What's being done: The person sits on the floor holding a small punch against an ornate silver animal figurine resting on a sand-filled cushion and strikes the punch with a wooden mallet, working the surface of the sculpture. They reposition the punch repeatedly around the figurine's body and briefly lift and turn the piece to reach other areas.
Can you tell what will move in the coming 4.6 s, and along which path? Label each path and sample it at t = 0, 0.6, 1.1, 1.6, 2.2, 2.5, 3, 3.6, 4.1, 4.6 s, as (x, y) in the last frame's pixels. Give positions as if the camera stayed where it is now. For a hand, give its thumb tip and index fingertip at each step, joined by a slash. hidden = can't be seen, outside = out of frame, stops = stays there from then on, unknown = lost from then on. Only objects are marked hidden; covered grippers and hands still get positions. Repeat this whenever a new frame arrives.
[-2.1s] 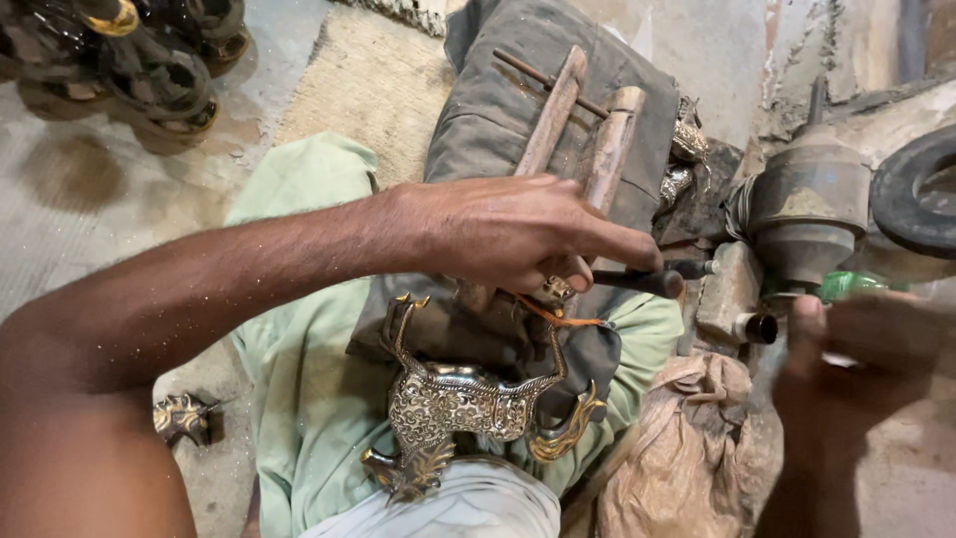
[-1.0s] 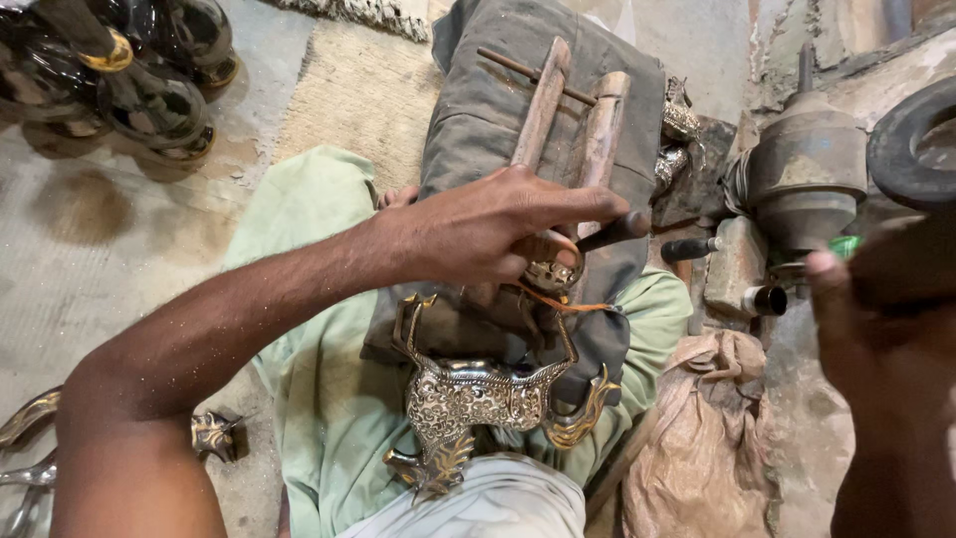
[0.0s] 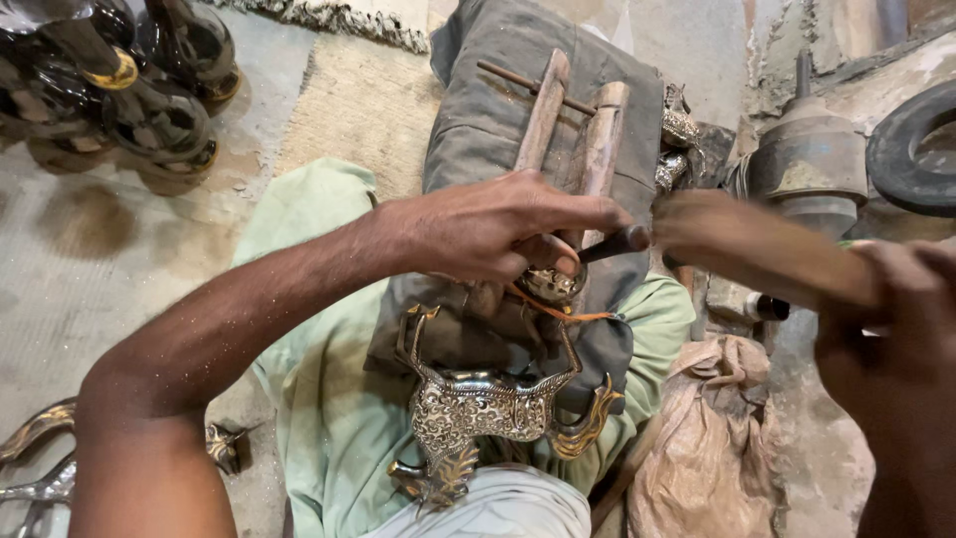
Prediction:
wooden stick mallet: (777, 257) (753, 270) (789, 243) (832, 165) (753, 191) (823, 194) (843, 165) (796, 219) (724, 278) (640, 330)
dark metal punch: (609, 247) (605, 247) (594, 245) (569, 220) (568, 222) (563, 225) (562, 225) (562, 222) (555, 189) (655, 321)
left hand: (573, 262)/(637, 229) (563, 254)/(631, 233) (529, 249)/(621, 230) (559, 254)/(592, 194) (557, 261)/(593, 202) (548, 255)/(588, 208) (543, 251)/(581, 219) (541, 242)/(583, 214) (555, 242)/(581, 196) (593, 330)/(670, 306)
right hand: (826, 294)/(841, 275) (821, 303)/(840, 269) (833, 267)/(855, 256) (864, 214)/(866, 197) (860, 215)/(866, 200) (876, 225)/(880, 192) (861, 257)/(873, 205) (834, 276)/(845, 231) (750, 304)/(794, 292) (619, 391)/(653, 358)

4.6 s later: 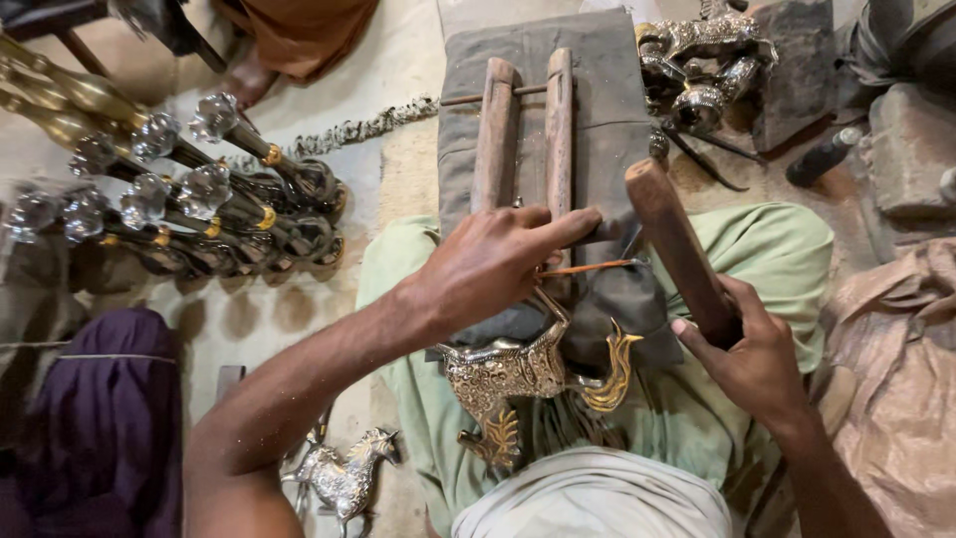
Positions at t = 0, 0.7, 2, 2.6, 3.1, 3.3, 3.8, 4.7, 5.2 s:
wooden stick mallet: (684, 254) (699, 264) (852, 226) (865, 188) (711, 210) (707, 212) (799, 137) (658, 173) (615, 153)
dark metal punch: (595, 233) (596, 227) (579, 233) (565, 232) (544, 230) (530, 231) (521, 230) (476, 228) (479, 219)
left hand: (539, 262)/(596, 213) (526, 264)/(592, 214) (535, 258)/(585, 207) (509, 256)/(572, 205) (516, 253)/(552, 204) (510, 251)/(548, 202) (481, 246)/(528, 201) (459, 250)/(486, 201) (463, 245)/(470, 213)
right hand: (680, 326)/(716, 280) (712, 319)/(756, 278) (734, 293)/(771, 279) (755, 267)/(800, 231) (769, 229)/(801, 203) (769, 224)/(802, 197) (766, 201)/(788, 164) (774, 158)/(746, 93) (694, 198)/(633, 92)

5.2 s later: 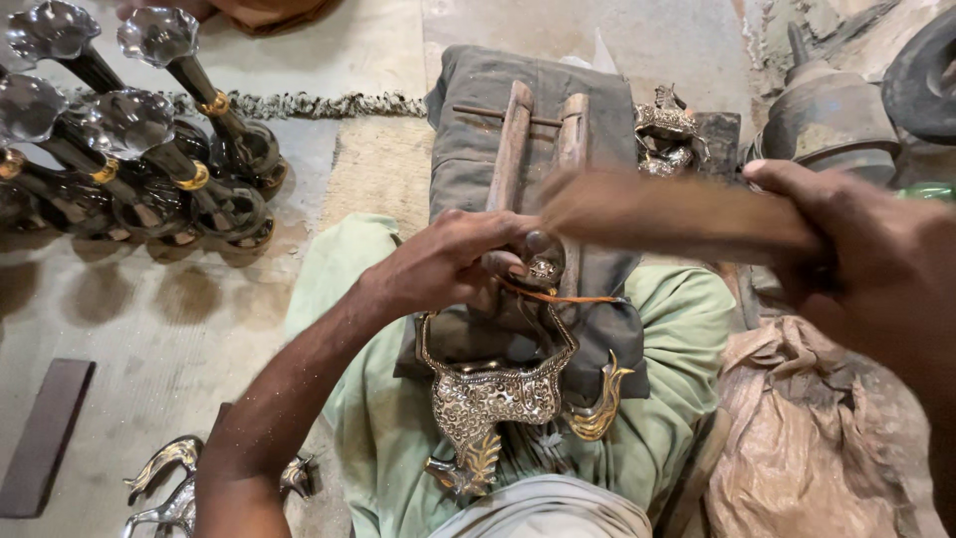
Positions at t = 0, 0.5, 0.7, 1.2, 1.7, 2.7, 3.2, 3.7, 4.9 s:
wooden stick mallet: (695, 218) (582, 214) (566, 207) (594, 188) (578, 167) (500, 141) (702, 217) (672, 305) (782, 283)
dark metal punch: (529, 247) (504, 245) (499, 242) (490, 237) (482, 229) (465, 228) (529, 226) (634, 285) (629, 284)
left hand: (500, 269)/(525, 239) (496, 265)/(515, 237) (498, 260)/(511, 235) (490, 249)/(501, 208) (478, 247)/(489, 214) (472, 249)/(470, 206) (539, 264)/(547, 215) (587, 307)/(646, 265) (585, 304)/(637, 262)
right hand: (751, 270)/(739, 173) (688, 235)/(676, 166) (673, 231)/(650, 156) (708, 202)/(665, 134) (715, 180)/(683, 136) (652, 163)/(624, 122) (664, 308)/(701, 283) (677, 350)/(714, 319) (726, 319)/(760, 300)

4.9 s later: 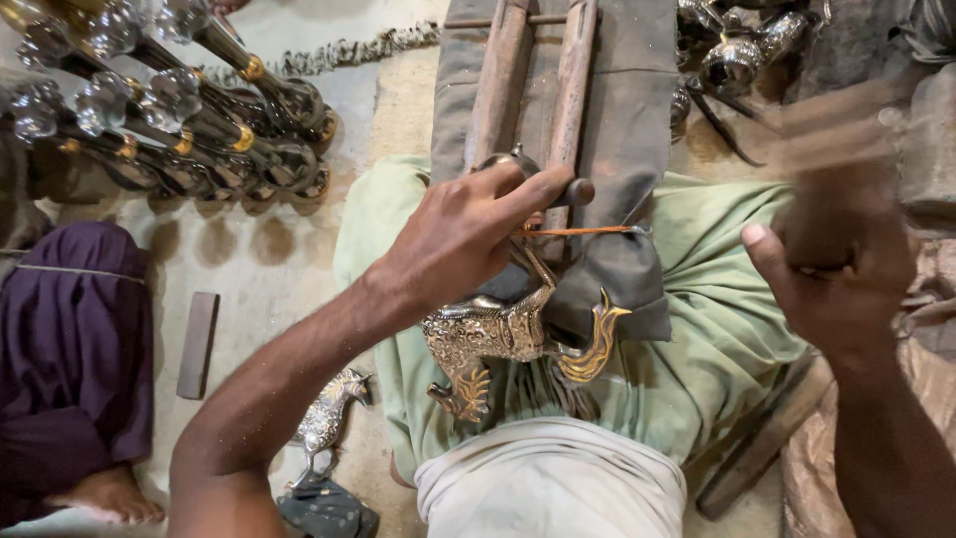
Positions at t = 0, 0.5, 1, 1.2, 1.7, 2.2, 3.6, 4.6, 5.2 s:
wooden stick mallet: (829, 179) (865, 172) (887, 184) (821, 160) (870, 169) (882, 182) (868, 128) (816, 70) (724, 128)
dark metal punch: (572, 196) (574, 194) (568, 196) (565, 194) (562, 193) (555, 193) (542, 184) (529, 176) (524, 175)
left hand: (527, 224)/(570, 168) (527, 226)/(576, 168) (522, 226)/(567, 171) (527, 224)/(563, 168) (526, 219)/(560, 166) (517, 216)/(554, 163) (503, 211)/(544, 155) (492, 198)/(521, 141) (489, 199)/(517, 142)
right hand: (746, 235)/(790, 206) (759, 226)/(789, 208) (767, 223)/(800, 211) (776, 217)/(805, 191) (774, 217)/(805, 203) (785, 222)/(817, 198) (767, 176)/(811, 137) (770, 128)/(806, 70) (808, 124)/(818, 69)

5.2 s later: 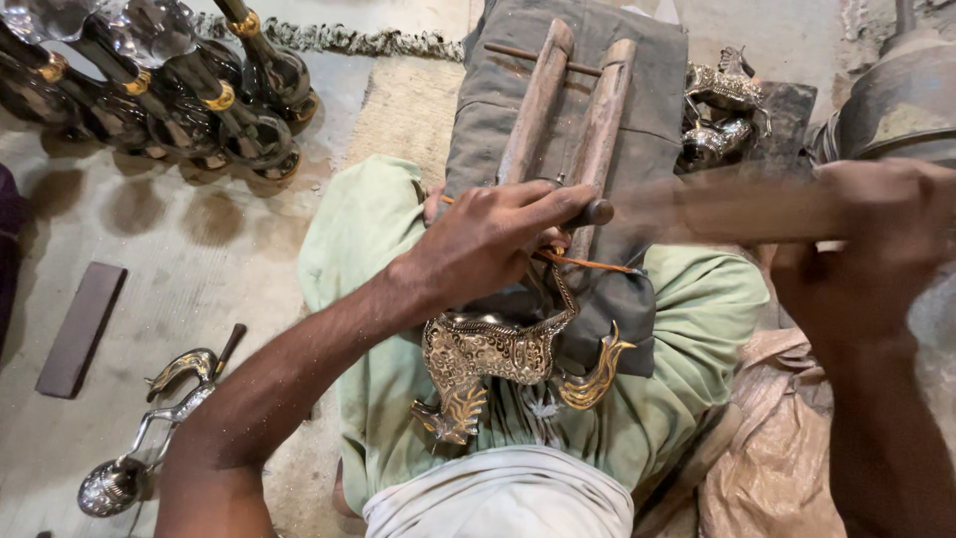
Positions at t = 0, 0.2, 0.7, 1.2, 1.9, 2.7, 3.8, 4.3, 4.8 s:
wooden stick mallet: (747, 211) (910, 204) (905, 200) (909, 157) (811, 156) (715, 175) (769, 165) (759, 135) (738, 136)
dark metal punch: (586, 215) (586, 213) (580, 215) (571, 212) (560, 205) (548, 203) (532, 197) (525, 192) (520, 189)
left hand: (537, 230)/(596, 185) (527, 231)/(596, 187) (544, 235)/(591, 184) (551, 233)/(583, 188) (500, 227)/(567, 182) (501, 225)/(544, 194) (495, 218)/(534, 180) (501, 217)/(523, 185) (509, 213)/(518, 184)
right hand: (810, 222)/(836, 184) (822, 218)/(866, 176) (823, 211)/(846, 180) (839, 214)/(843, 183) (834, 177)/(846, 134) (829, 206)/(829, 157) (812, 198)/(841, 140) (830, 189)/(820, 117) (822, 193)/(806, 128)

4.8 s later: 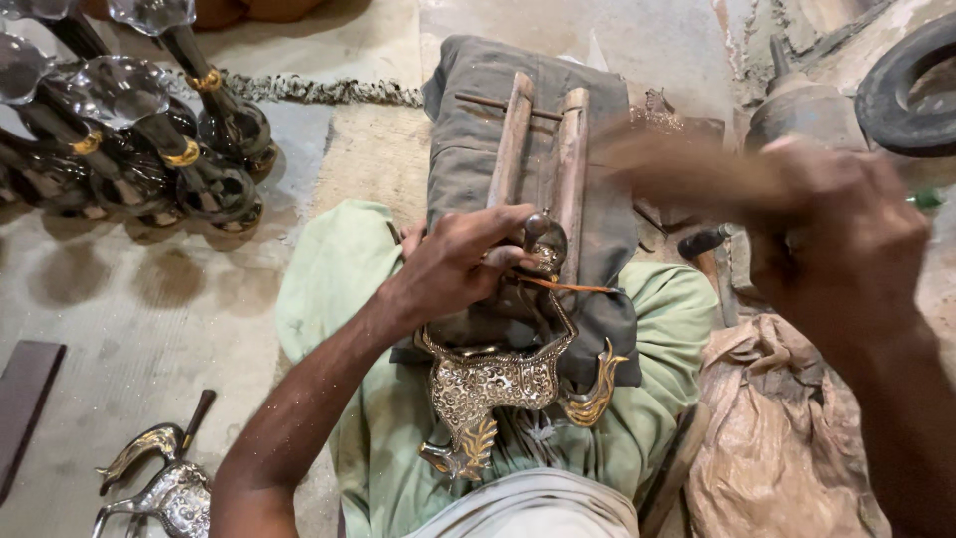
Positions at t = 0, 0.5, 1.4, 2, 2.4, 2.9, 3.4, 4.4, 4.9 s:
wooden stick mallet: (710, 176) (660, 183) (647, 166) (633, 136) (633, 140) (588, 103) (570, 60) (530, 108) (511, 121)
dark metal punch: (532, 230) (524, 227) (498, 219) (494, 218) (488, 216) (482, 218) (475, 218) (466, 220) (465, 227)
left hand: (522, 252)/(530, 227) (516, 249)/(526, 219) (506, 247)/(509, 216) (497, 242)/(504, 206) (497, 239)/(502, 210) (488, 245)/(488, 209) (482, 243)/(480, 205) (476, 240)/(473, 201) (471, 244)/(473, 222)
right hand: (780, 218)/(766, 170) (777, 192)/(774, 164) (719, 199)/(732, 137) (722, 170)/(728, 120) (717, 167)/(718, 85) (686, 146)/(682, 86) (683, 136)/(678, 84) (657, 153)/(645, 105) (636, 133)/(627, 83)

